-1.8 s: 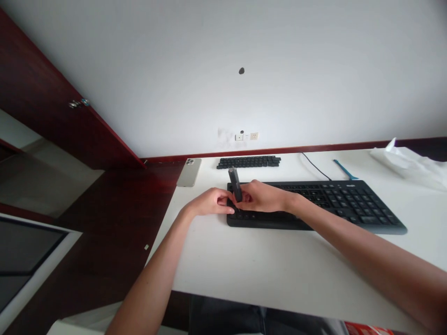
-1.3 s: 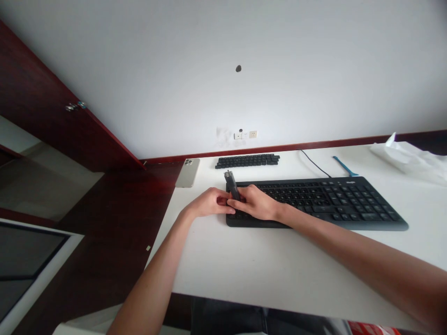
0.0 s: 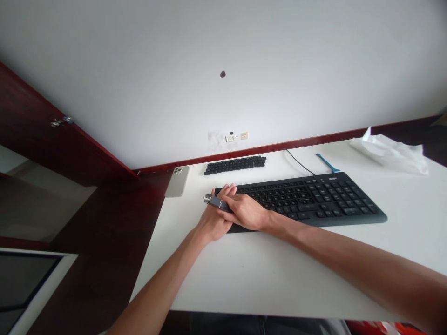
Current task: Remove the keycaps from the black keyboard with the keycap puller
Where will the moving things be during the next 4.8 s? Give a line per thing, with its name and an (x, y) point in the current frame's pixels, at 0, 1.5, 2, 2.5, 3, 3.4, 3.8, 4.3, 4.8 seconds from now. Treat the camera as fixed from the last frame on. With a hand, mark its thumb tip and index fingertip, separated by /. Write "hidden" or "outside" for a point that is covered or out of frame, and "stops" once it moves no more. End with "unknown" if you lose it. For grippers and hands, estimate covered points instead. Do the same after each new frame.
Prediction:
black keycap puller: (220, 205) hidden (197, 269) (197, 268) (197, 266) (199, 261) (221, 168) (240, 156) (245, 147)
wide black keycap: hidden (220, 213) (219, 213) (220, 210) (218, 211) (211, 200) (208, 189) hidden hidden
left hand: (235, 211)/(239, 189) (225, 217)/(225, 215) (223, 217)/(223, 213) (222, 214)/(220, 212) (220, 218)/(219, 214) (215, 205)/(214, 202) (210, 191)/(211, 193) (211, 192)/(210, 193) (222, 211)/(226, 209)

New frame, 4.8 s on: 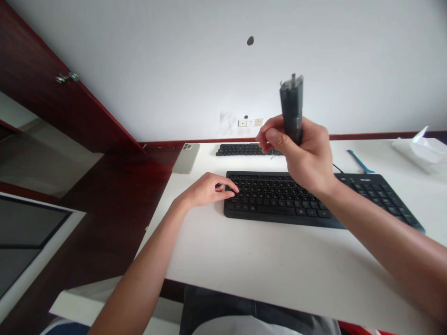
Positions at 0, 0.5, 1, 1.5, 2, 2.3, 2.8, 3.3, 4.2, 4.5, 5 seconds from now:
black keycap puller: (293, 119) (313, 117) (257, 164) (245, 162) (257, 152) (257, 156) (255, 172) (253, 184) (250, 189) (250, 182) (253, 161)
wide black keycap: hidden hidden hidden (216, 181) (211, 174) (213, 177) (217, 183) (215, 180) (217, 182) (215, 180) (212, 169)
left hand: (234, 194)/(238, 193) (232, 195)/(237, 196) (230, 195)/(233, 193) (236, 181)/(236, 187) (230, 172)/(231, 180) (232, 174)/(233, 181) (232, 191)/(235, 190) (228, 184)/(232, 187) (229, 185)/(232, 188) (227, 185)/(231, 187) (212, 173)/(220, 169)
right hand: (266, 131)/(264, 136) (290, 112)/(263, 150) (246, 181)/(246, 184) (239, 175)/(240, 178) (243, 155)/(240, 164) (238, 170)/(239, 167) (242, 193)/(235, 188) (242, 200)/(234, 199) (240, 201)/(234, 203) (240, 199)/(233, 197) (236, 183)/(234, 177)

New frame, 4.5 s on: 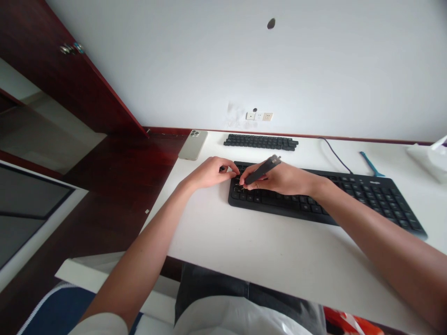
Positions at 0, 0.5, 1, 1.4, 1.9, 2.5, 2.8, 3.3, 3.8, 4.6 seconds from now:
black keycap puller: (260, 172) (266, 151) (217, 251) (216, 240) (216, 239) (218, 237) (218, 237) (220, 236) (219, 236) (273, 158)
wide black keycap: (222, 168) (220, 157) (229, 157) (233, 156) (235, 144) (228, 146) (228, 145) (228, 146) (228, 144) hidden
left hand: (235, 174)/(237, 177) (219, 161)/(228, 158) (229, 164)/(230, 155) (230, 158)/(230, 158) (228, 149)/(232, 149) (224, 150)/(225, 148) (223, 148)/(225, 147) (223, 149)/(226, 147) (224, 149)/(227, 143) (227, 145)/(232, 146)
right hand: (248, 187)/(240, 185) (246, 172)/(243, 166) (210, 307)/(198, 280) (216, 296)/(198, 266) (217, 295)/(200, 266) (221, 295)/(200, 264) (222, 295)/(201, 264) (220, 294)/(203, 263) (219, 291)/(202, 263) (253, 162)/(247, 171)

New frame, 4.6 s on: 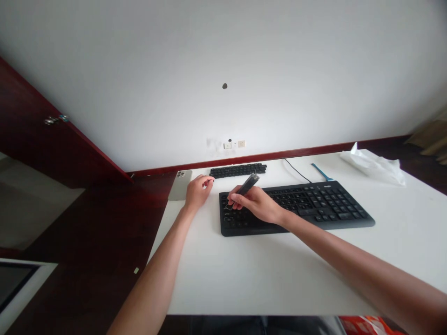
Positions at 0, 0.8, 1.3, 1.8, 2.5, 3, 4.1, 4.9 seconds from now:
black keycap puller: (245, 188) (252, 195) (258, 187) (253, 191) (250, 194) (242, 197) (254, 222) (251, 230)
left hand: (211, 181)/(215, 180) (215, 186)/(217, 188) (243, 231)/(241, 212) (242, 225)/(240, 217) (240, 223)/(236, 214) (237, 215)/(235, 218) (235, 217)/(233, 221) (243, 221)/(249, 204)
right hand: (231, 195)/(229, 202) (241, 205)/(240, 208) (245, 194)/(244, 199) (242, 201)/(242, 207) (240, 204)/(239, 210) (235, 212)/(233, 215) (230, 221)/(240, 225) (229, 222)/(241, 233)

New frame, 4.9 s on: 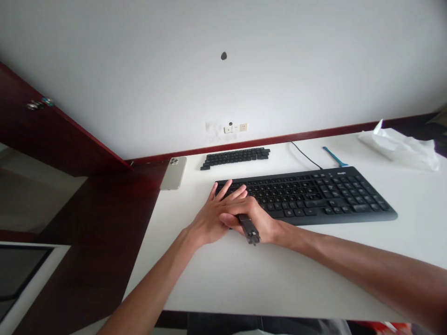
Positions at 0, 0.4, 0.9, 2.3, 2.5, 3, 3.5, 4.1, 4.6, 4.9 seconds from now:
black keycap puller: (247, 226) (249, 225) (254, 245) (227, 268) (226, 261) (225, 258) stops
left hand: (240, 214)/(248, 194) (240, 214)/(250, 196) (242, 214)/(249, 197) (214, 170)/(214, 174) (214, 172)/(214, 176) (211, 172)/(214, 171) (211, 174)/(217, 173) (217, 176)/(218, 173) (220, 176)/(222, 176) (213, 173)/(213, 173)
right hand: (222, 218)/(236, 230) (224, 215)/(236, 226) (227, 225)/(239, 235) (223, 333)/(238, 294) (220, 325)/(236, 293) (217, 309)/(231, 295) (216, 308)/(233, 291) (216, 306)/(232, 291) stops

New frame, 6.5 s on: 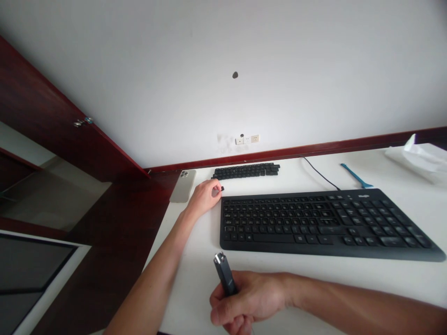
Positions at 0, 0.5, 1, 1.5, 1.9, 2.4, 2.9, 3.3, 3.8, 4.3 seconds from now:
black keycap puller: (226, 277) (226, 278) (226, 278) (226, 278) (225, 277) (225, 279) (226, 279) (226, 278) (241, 266) (273, 190)
left hand: (219, 192)/(221, 192) (221, 191)/(222, 190) (225, 190)/(227, 188) (220, 187)/(222, 184) (220, 187)/(221, 184) (215, 184)/(216, 176) (215, 184)/(217, 172) (215, 185)/(216, 173) (219, 187)/(225, 179) (231, 213)/(231, 214)
right hand: outside/(233, 317) outside/(232, 319) (213, 334)/(233, 318) (213, 334)/(233, 317) outside/(233, 318) outside/(232, 318) outside/(233, 316) outside/(233, 317) (222, 310)/(231, 308) (255, 180)/(264, 200)

